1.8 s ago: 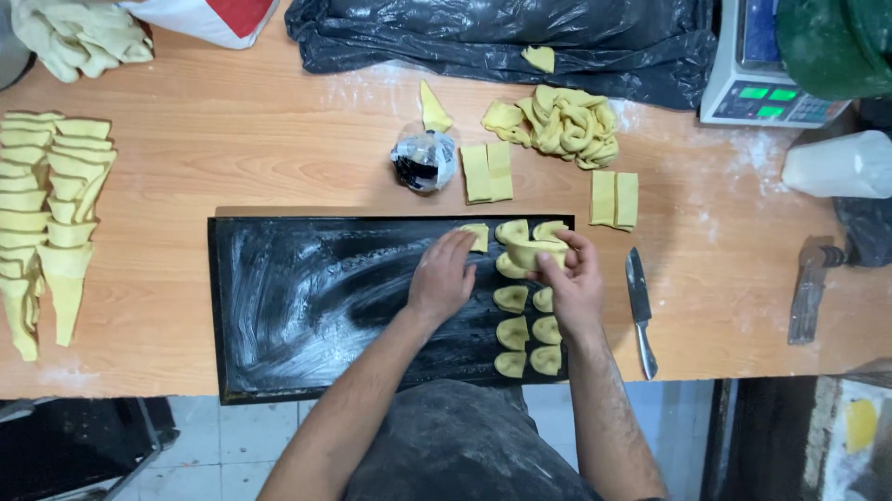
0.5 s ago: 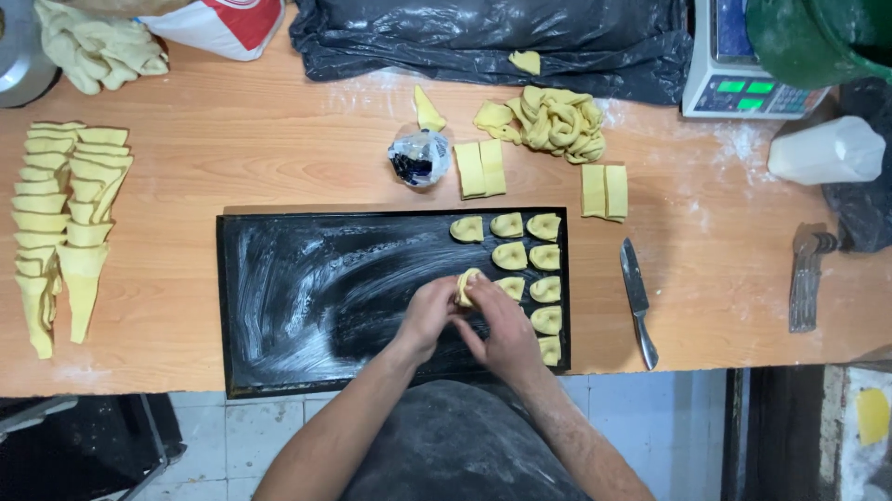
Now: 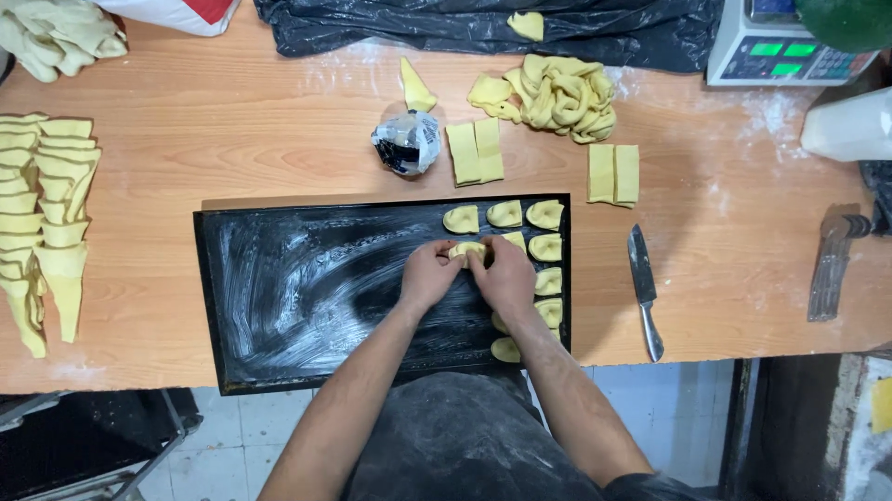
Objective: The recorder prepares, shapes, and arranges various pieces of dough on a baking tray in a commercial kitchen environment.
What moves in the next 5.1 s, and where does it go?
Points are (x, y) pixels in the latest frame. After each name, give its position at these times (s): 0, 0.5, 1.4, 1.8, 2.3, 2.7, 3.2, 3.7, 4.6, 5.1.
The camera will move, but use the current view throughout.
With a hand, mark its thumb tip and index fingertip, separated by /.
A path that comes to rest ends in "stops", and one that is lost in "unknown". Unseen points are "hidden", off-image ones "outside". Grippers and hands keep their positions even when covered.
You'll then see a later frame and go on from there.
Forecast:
small folded dough piece: (463, 153) (463, 153) (473, 231) (465, 320) (445, 333) (448, 334) (466, 278) (469, 284) stops
small folded dough piece: (489, 149) (489, 149) (489, 149) (489, 149) (489, 149) (489, 149) (489, 149) (488, 143) (490, 353) (463, 403)
left hand: (461, 257)/(453, 245) (463, 252)/(447, 246) (469, 263)/(452, 224) (446, 355)/(452, 342) (444, 326)/(444, 322) (428, 331)/(434, 308) (463, 287)/(448, 270) (464, 282)/(446, 266) (439, 402)/(456, 398) (436, 466)/(445, 459)
right hand: (471, 254)/(487, 240) (472, 246)/(496, 227) (501, 204)/(498, 189) (472, 334)/(481, 310) (454, 350)/(452, 337) (447, 358)/(450, 332) (467, 285)/(490, 277) (469, 185)/(475, 161) (472, 372)/(469, 347) (467, 429)/(457, 400)

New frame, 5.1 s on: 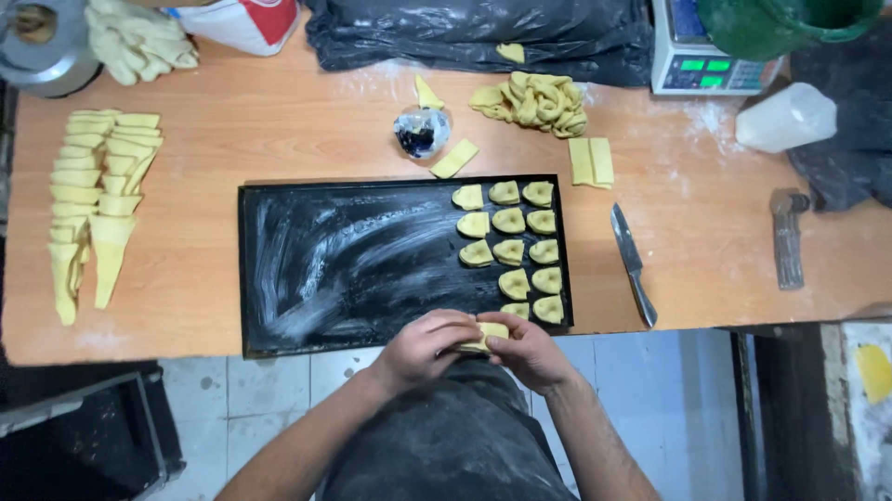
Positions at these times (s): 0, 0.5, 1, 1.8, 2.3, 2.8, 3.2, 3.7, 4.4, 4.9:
small folded dough piece: (482, 335) (491, 317) (481, 296) (475, 279) (483, 282) stops
small folded dough piece: (454, 159) (454, 159) (454, 159) (454, 159) (446, 162) (517, 274) (525, 319) (536, 359) (480, 308) (496, 302)
left hand: (464, 348)/(474, 331) (489, 312)/(491, 314) (481, 304)/(476, 285) (464, 276)/(454, 259) (425, 239)/(420, 224) (489, 280)/(505, 264) (523, 312)/(517, 318) (509, 353)/(507, 340) (480, 310)/(460, 298) (446, 337)/(433, 330)
right hand: (489, 337)/(477, 319) (515, 335)/(513, 314) (496, 298)/(500, 282) (480, 231)/(495, 225) (449, 152)/(462, 144) (514, 275)/(507, 258) (543, 322)/(544, 305) (542, 365)/(539, 346) (483, 307)/(502, 294) (578, 279)/(586, 273)

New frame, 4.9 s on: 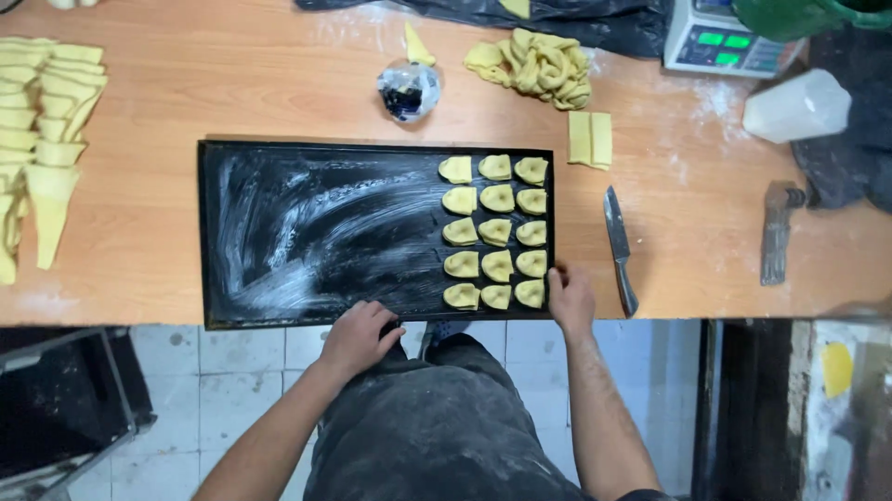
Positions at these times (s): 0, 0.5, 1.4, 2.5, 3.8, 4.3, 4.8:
black baking tray: (379, 234) (398, 309) (164, 360) outside hidden hidden hidden
small folded dough piece: (456, 170) (459, 237) (207, 216) outside hidden hidden hidden
small folded dough piece: (460, 199) (466, 268) (233, 272) outside hidden hidden hidden
small folded dough piece: (460, 232) (470, 300) (252, 330) outside hidden hidden hidden
small folded dough piece: (461, 264) (476, 332) (274, 389) outside hidden hidden hidden
small folded dough piece: (461, 295) (482, 370) outside hidden hidden hidden hidden
croissant dough triangle: (52, 205) (52, 205) (52, 205) (52, 205) (88, 364) (36, 466) (86, 445)
left hand: (405, 331)/(393, 322) (227, 361)/(210, 382) outside outside outside outside outside
right hand: (553, 273)/(562, 266) (573, 334)/(577, 318) (385, 335)/(376, 321) outside outside/(15, 396) outside outside

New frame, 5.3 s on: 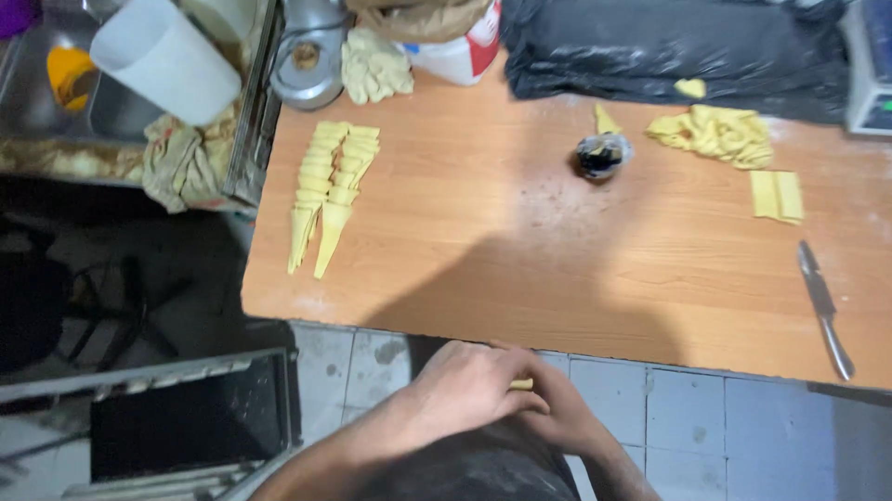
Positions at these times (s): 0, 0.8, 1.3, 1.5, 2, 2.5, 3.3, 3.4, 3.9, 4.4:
croissant dough triangle: (520, 384) (449, 204) (423, 238) (421, 234) (419, 242) (424, 245) (425, 244) (425, 242) (416, 238) (412, 235)
left hand: (537, 409)/(523, 382) (437, 235)/(445, 220) (406, 283)/(416, 269) (416, 297)/(419, 271) (337, 229)/(320, 207) (318, 199)/(318, 177) (345, 167)/(348, 149) (350, 165)/(350, 150) (404, 278)/(408, 269) (409, 285)/(405, 255)
right hand: (497, 419)/(495, 363) (472, 229)/(470, 217) (441, 275)/(432, 258) (429, 284)/(429, 255) (433, 284)/(440, 255) (438, 286)/(445, 263) (439, 281)/(445, 262) (438, 281)/(444, 261) (430, 275)/(425, 259) (409, 287)/(418, 259)

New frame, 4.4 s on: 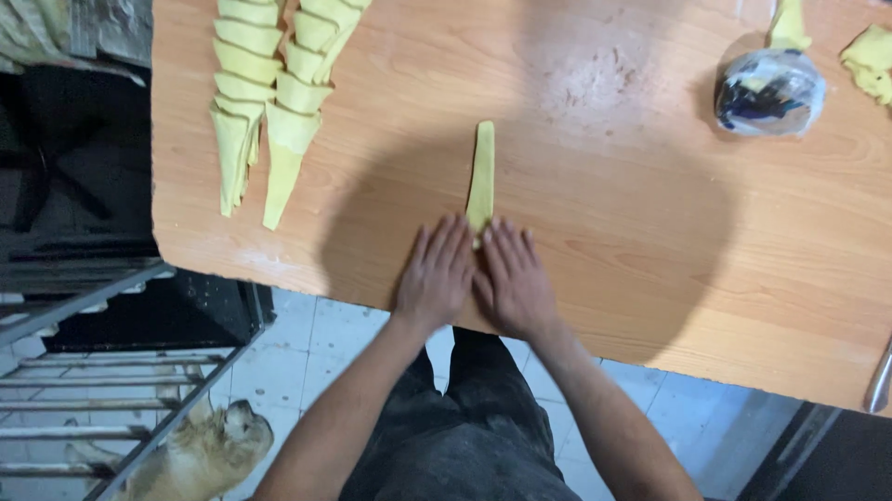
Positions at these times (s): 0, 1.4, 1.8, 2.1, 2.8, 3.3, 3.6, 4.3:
croissant dough triangle: (481, 202) (488, 219) (485, 221) (493, 233) (493, 252) (506, 188) (488, 217) (584, 21)
left hand: (473, 270)/(467, 228) (483, 274)/(479, 233) (477, 246)/(481, 222) (486, 281)/(487, 242) (486, 284)/(496, 256) (541, 174)/(506, 114) (488, 242)/(492, 221) (247, 179)/(248, 144)
right hand: (475, 279)/(488, 236) (480, 279)/(496, 235) (492, 245)/(501, 220) (491, 279)/(506, 238) (504, 233)/(523, 208) (564, 277)/(583, 263) (533, 297)/(523, 284) (508, 53)/(536, 9)

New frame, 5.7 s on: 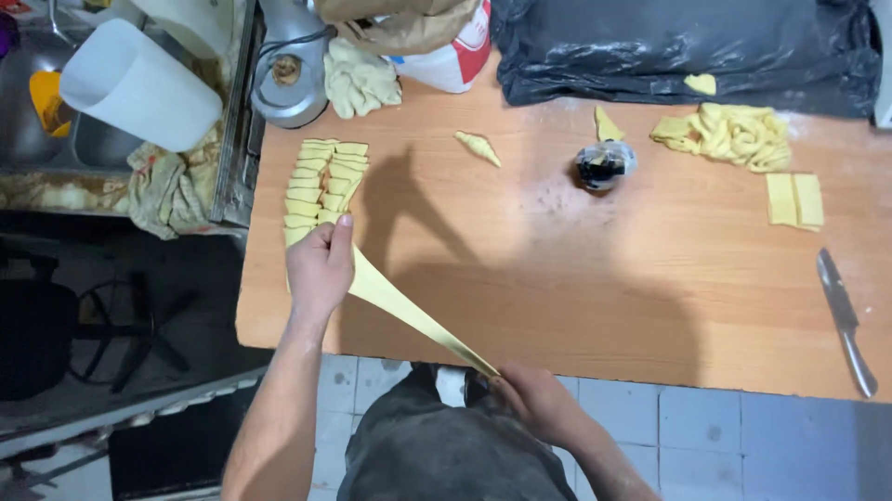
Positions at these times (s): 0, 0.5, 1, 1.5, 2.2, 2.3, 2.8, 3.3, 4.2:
croissant dough triangle: (394, 302) (444, 305) (412, 210) (413, 217) (415, 228) (411, 224) (414, 249) (414, 273) (430, 267)
left hand: (351, 231)/(351, 259) (439, 316)/(434, 306) (397, 241)/(403, 230) (405, 261)/(402, 223) (408, 261)/(400, 223) (405, 241)/(397, 205) (406, 285)/(400, 248) (400, 280)/(403, 260) (411, 285)/(419, 260)
right hand: (495, 385)/(493, 391) (448, 320)/(448, 276) (424, 235)/(418, 223) (401, 254)/(412, 216) (404, 258)/(413, 221) (406, 237)/(413, 203) (408, 279)/(414, 240) (412, 274)/(412, 252) (418, 238)/(439, 220)

